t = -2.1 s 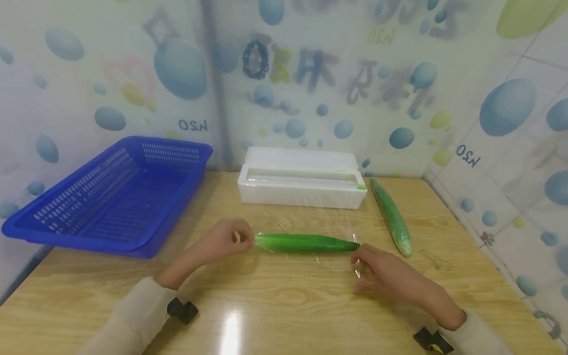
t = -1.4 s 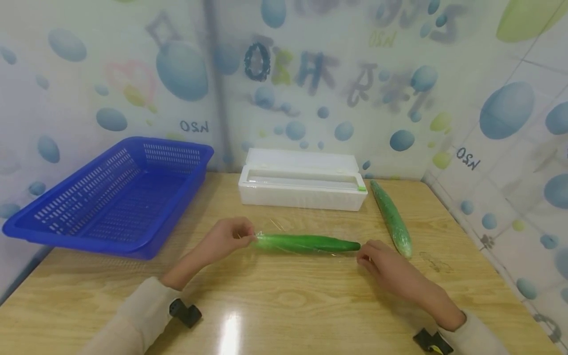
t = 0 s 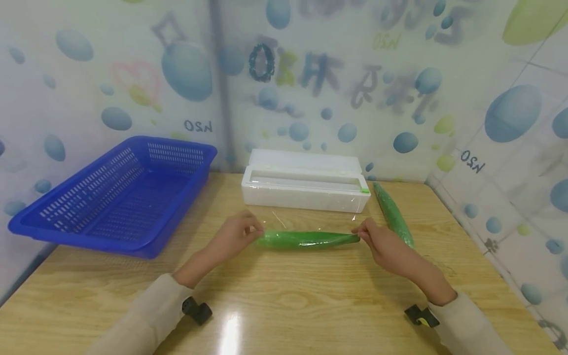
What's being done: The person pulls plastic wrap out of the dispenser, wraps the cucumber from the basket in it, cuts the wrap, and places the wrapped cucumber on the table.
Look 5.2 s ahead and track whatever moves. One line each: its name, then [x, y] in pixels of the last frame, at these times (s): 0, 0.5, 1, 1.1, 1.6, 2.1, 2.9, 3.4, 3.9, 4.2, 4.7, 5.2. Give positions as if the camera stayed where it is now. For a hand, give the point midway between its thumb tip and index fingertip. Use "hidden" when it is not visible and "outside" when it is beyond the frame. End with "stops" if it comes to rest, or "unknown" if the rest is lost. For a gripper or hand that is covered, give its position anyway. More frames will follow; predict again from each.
green cucumber: [307, 240] [306, 241] [306, 245] [306, 245] [307, 249] [306, 248] [305, 244] [305, 241] [306, 235] [307, 234] [306, 227] [308, 226]
left hand: [258, 235] [253, 231] [253, 234] [252, 235] [252, 240] [252, 238] [255, 226] [259, 240] [256, 230] [257, 228] [258, 222] [256, 223]
right hand: [356, 236] [354, 235] [351, 240] [350, 241] [350, 249] [349, 250] [346, 245] [347, 241] [348, 235] stops

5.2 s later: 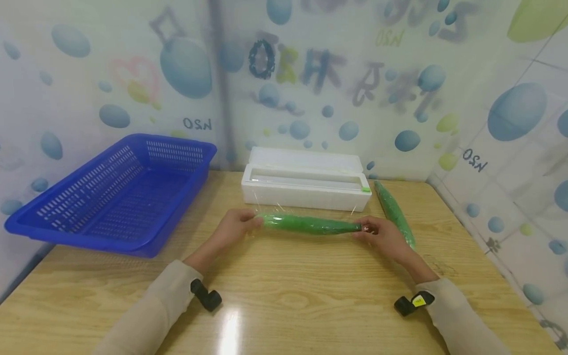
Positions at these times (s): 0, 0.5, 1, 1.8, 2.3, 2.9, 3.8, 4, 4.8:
green cucumber: [308, 225] [308, 222] [307, 217] [308, 212] stops
left hand: [256, 222] [257, 220] [255, 216] [255, 213] stops
right hand: [349, 230] [349, 228] [347, 224] [347, 222] [346, 219] [346, 220] [347, 219] [349, 217] [350, 216]

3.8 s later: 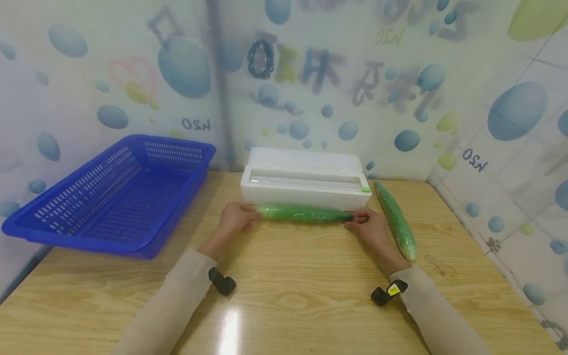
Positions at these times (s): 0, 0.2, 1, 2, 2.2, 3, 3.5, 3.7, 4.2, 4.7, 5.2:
left hand: [253, 214] [251, 212] [251, 214] [330, 181] [342, 182] [357, 186] [359, 187] [360, 188] [360, 190] [356, 190] [355, 189]
right hand: [346, 220] [348, 218] [350, 217] [353, 188] stops

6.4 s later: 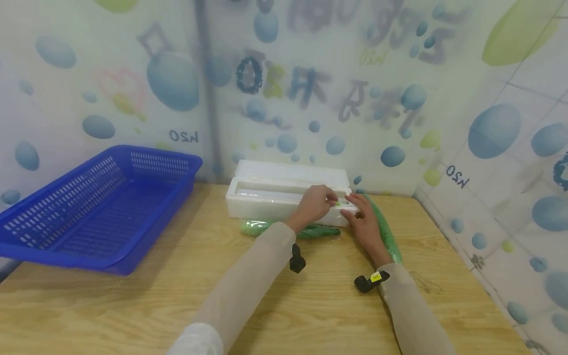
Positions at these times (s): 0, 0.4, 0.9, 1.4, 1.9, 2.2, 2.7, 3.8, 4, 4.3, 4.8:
small green slide cutter: [337, 203] [333, 203] [329, 202] [327, 202] [322, 202] [319, 201] [315, 201] [307, 200] [307, 200] [305, 199] [303, 199]
left hand: [331, 202] [328, 202] [325, 202] [322, 201] [317, 201] [315, 201] [310, 200] [302, 199] stops

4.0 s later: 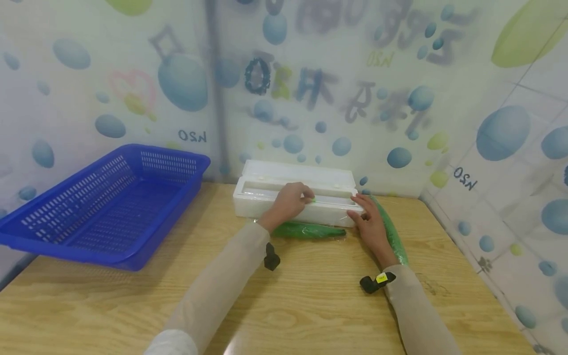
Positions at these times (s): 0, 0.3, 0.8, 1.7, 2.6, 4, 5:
small green slide cutter: [313, 200] [311, 199] [309, 199] [306, 199] [301, 199] [289, 198] [279, 197]
left hand: [308, 199] [306, 199] [304, 199] [300, 199] [296, 198] [284, 196] [274, 195]

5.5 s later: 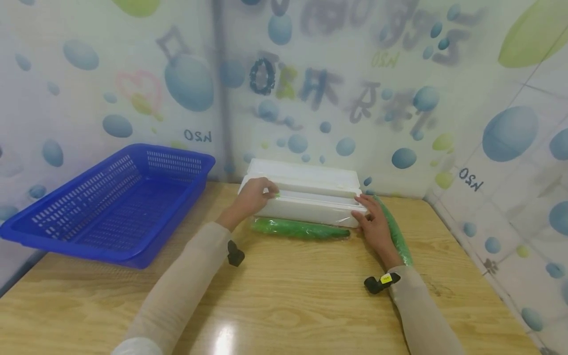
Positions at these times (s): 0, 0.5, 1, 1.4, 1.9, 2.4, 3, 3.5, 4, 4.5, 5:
small green slide cutter: [276, 195] [272, 194] [271, 195] [271, 195] [269, 194] [266, 194] [261, 192] [258, 192] [254, 192] stops
left hand: [271, 194] [267, 193] [265, 193] [265, 193] [263, 193] [261, 192] [255, 191] [252, 191] [247, 190] stops

